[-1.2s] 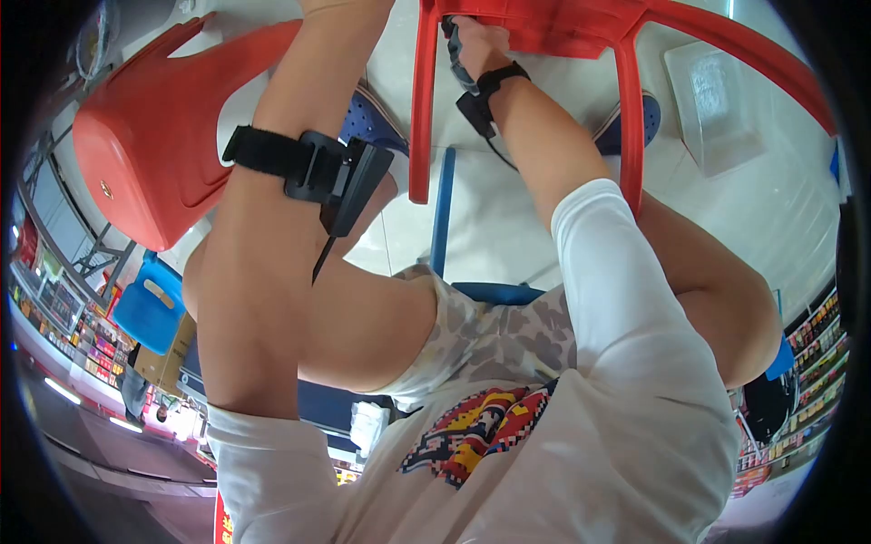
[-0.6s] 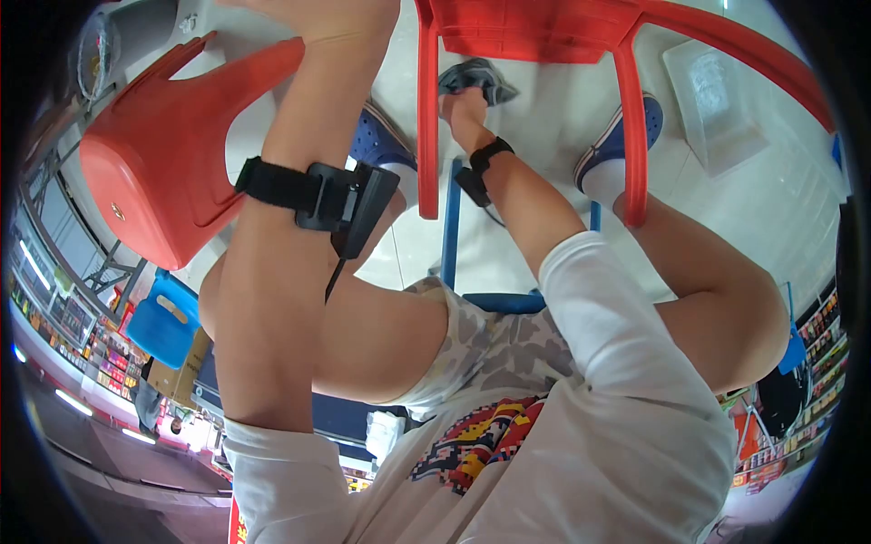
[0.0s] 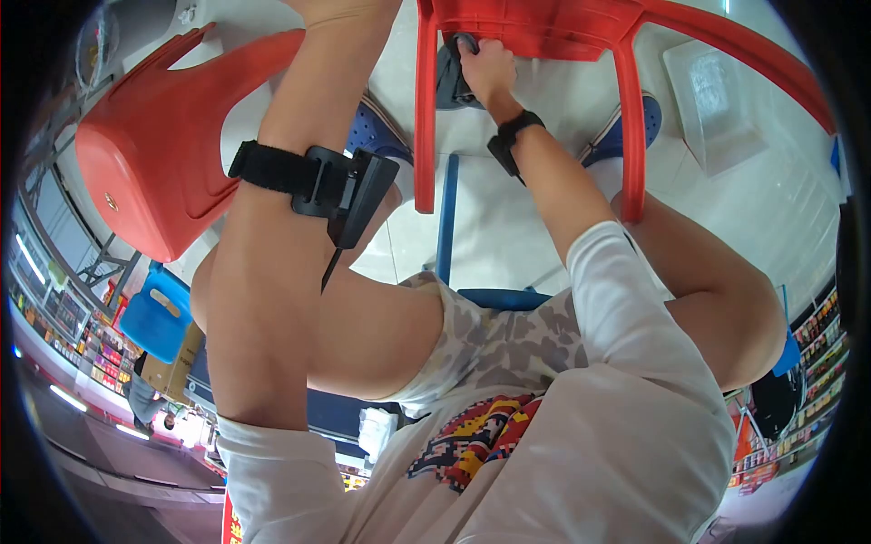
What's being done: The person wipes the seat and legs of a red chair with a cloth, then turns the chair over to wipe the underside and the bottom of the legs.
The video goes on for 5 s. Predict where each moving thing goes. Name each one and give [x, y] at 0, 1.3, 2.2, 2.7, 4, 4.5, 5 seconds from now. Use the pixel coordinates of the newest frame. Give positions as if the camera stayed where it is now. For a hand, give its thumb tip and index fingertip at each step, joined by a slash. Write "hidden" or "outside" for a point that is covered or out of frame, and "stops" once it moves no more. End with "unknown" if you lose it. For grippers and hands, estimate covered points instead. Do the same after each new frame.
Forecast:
red plastic chair: [531, 22] [544, 13] [537, 10] [522, 13] stops
dark grey cloth: [456, 73] [494, 75] [513, 75] [475, 72] [512, 75] [489, 74] [463, 73]
right hand: [460, 48]/[474, 52] [551, 58]/[561, 73] [553, 52]/[559, 68] [500, 43]/[511, 57] [561, 60]/[571, 68] unknown

